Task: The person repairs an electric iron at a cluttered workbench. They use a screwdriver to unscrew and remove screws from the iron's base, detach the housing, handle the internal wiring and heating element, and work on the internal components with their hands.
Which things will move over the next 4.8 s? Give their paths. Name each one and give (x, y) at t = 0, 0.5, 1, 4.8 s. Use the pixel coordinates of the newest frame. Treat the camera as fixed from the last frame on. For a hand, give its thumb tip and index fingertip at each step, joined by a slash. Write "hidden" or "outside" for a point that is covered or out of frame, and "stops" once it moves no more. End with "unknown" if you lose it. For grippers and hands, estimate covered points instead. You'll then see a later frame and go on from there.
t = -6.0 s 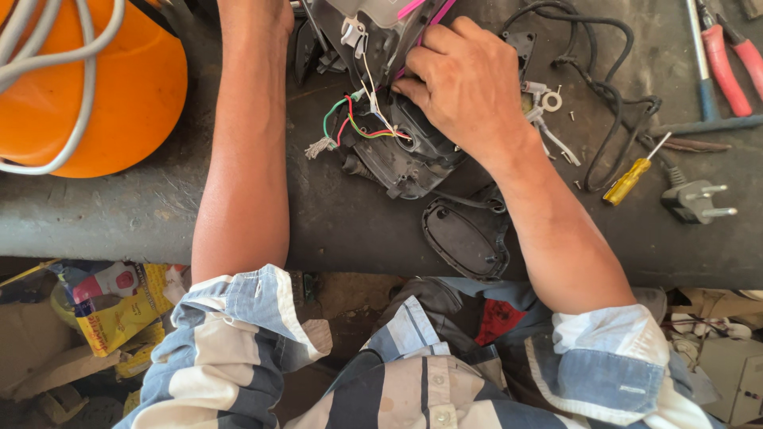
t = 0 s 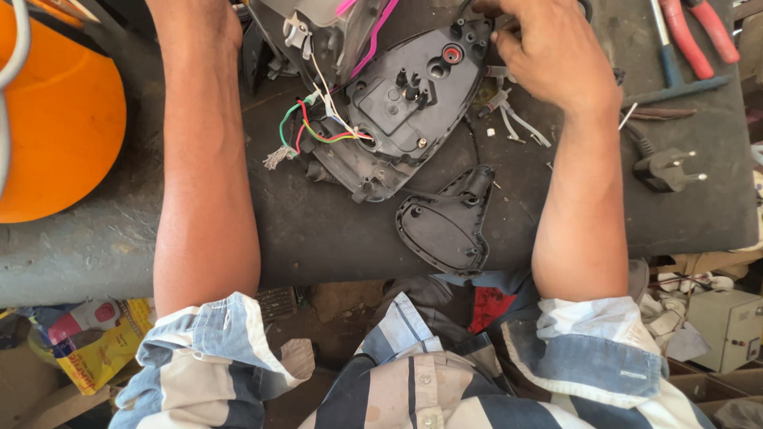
right hand: (501, 35)/(490, 7) (513, 35)/(516, 1) (510, 34)/(507, 15) (426, 151)/(436, 129)

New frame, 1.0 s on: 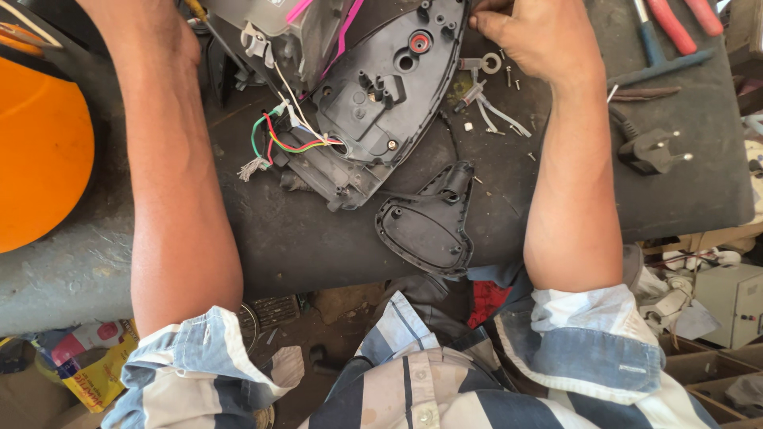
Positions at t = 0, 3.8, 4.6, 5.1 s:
green-handled screwdriver: hidden outside outside (516, 39)
dark grey iron base: (381, 105) (377, 102) (377, 102) (361, 163)
right hand: (482, 24)/(478, 4) (399, 152)/(407, 129) outside (554, 42)/outside

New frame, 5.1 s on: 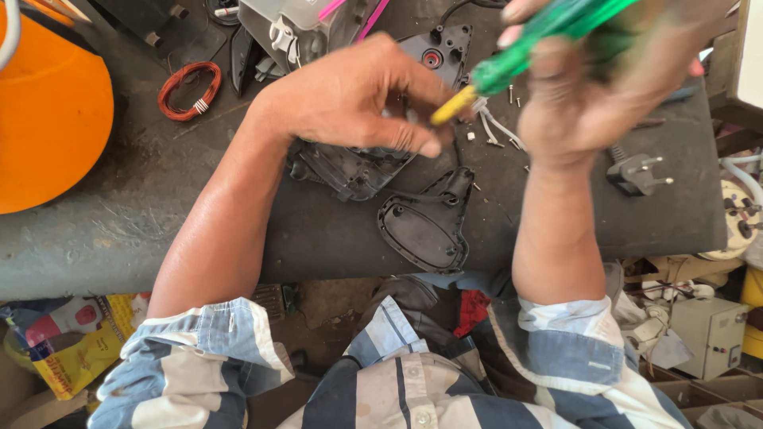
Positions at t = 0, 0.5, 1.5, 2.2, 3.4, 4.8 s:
green-handled screwdriver: (531, 45) (473, 55) (498, 50) (452, 62) (463, 64) (428, 49)
left hand: (441, 151)/(476, 99) (430, 140)/(453, 120) (422, 154)/(434, 139) (398, 143)/(442, 108) (393, 134)/(441, 104) (426, 152)/(450, 132)
right hand: (559, 59)/outside (483, 36)/outside (567, 24)/outside (570, 7)/outside (598, 20)/(535, 30) (428, 90)/(447, 38)

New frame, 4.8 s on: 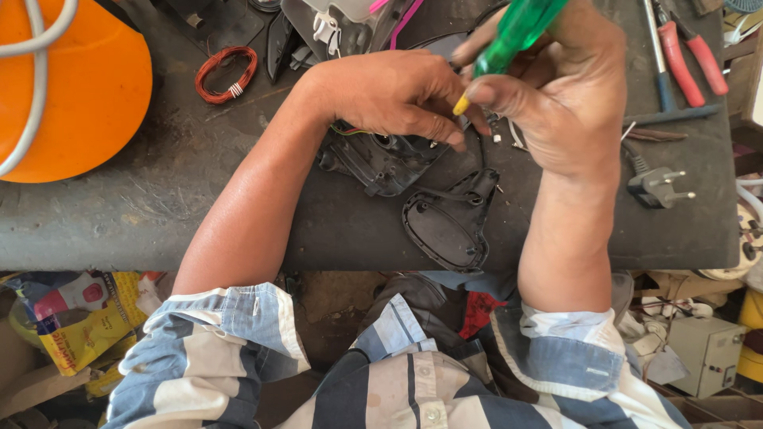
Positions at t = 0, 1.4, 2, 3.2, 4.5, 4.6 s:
green-handled screwdriver: (503, 45) (502, 53) (492, 51) (465, 40) (398, 31) (404, 31)
dark grey iron base: (391, 155) (396, 147) (397, 148) (402, 117) (424, 137) (424, 137)
left hand: (458, 150)/(482, 132) (468, 137)/(460, 120) (482, 138)/(459, 121) (401, 27)/(437, 34) (498, 62)/(482, 81) (495, 57)/(483, 76)
right hand: (473, 88)/(496, 39) (481, 95)/(491, 30) (479, 92)/(491, 38) (458, 136)/(450, 121) (543, 78)/(563, 54) (501, 106)/(519, 61)

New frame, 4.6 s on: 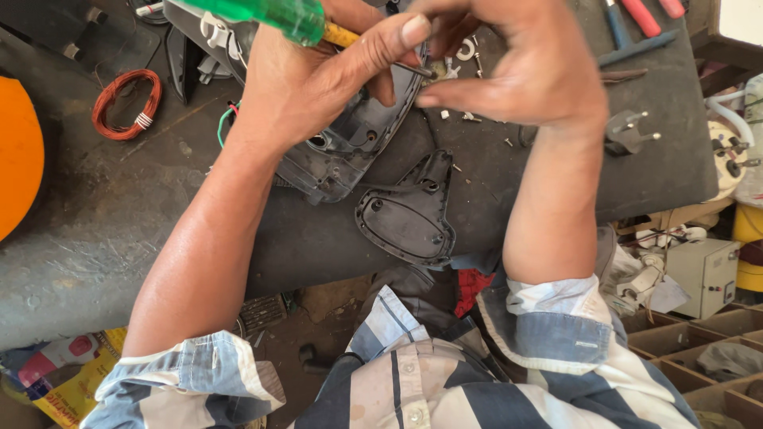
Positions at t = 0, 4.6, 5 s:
green-handled screwdriver: (298, 20) hidden outside
dark grey iron base: (364, 129) (353, 78) (359, 75)
left hand: (405, 32)/(404, 53) (260, 43)/(245, 28) (269, 130)/(277, 89)
right hand: (437, 80)/(444, 27) outside outside

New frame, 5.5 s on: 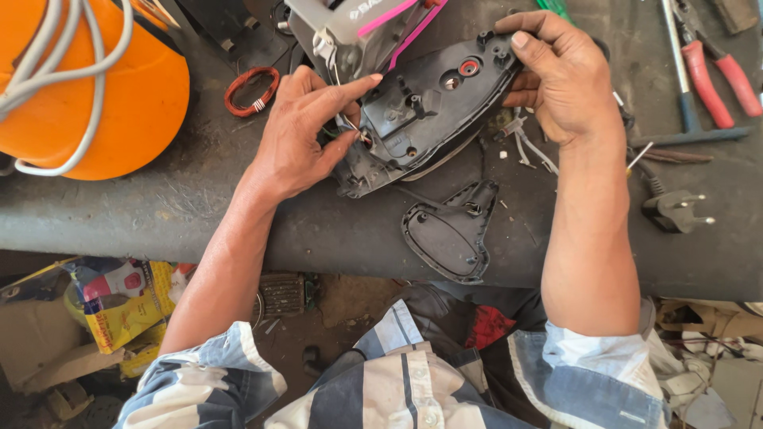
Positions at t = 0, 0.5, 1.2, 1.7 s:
left hand: (352, 137)/(376, 79) (359, 148)/(375, 85) (365, 157)/(383, 104) (313, 16)/outside
right hand: (519, 37)/(505, 28) (522, 53)/(511, 26) (509, 70)/(504, 22) (513, 65)/(510, 21)

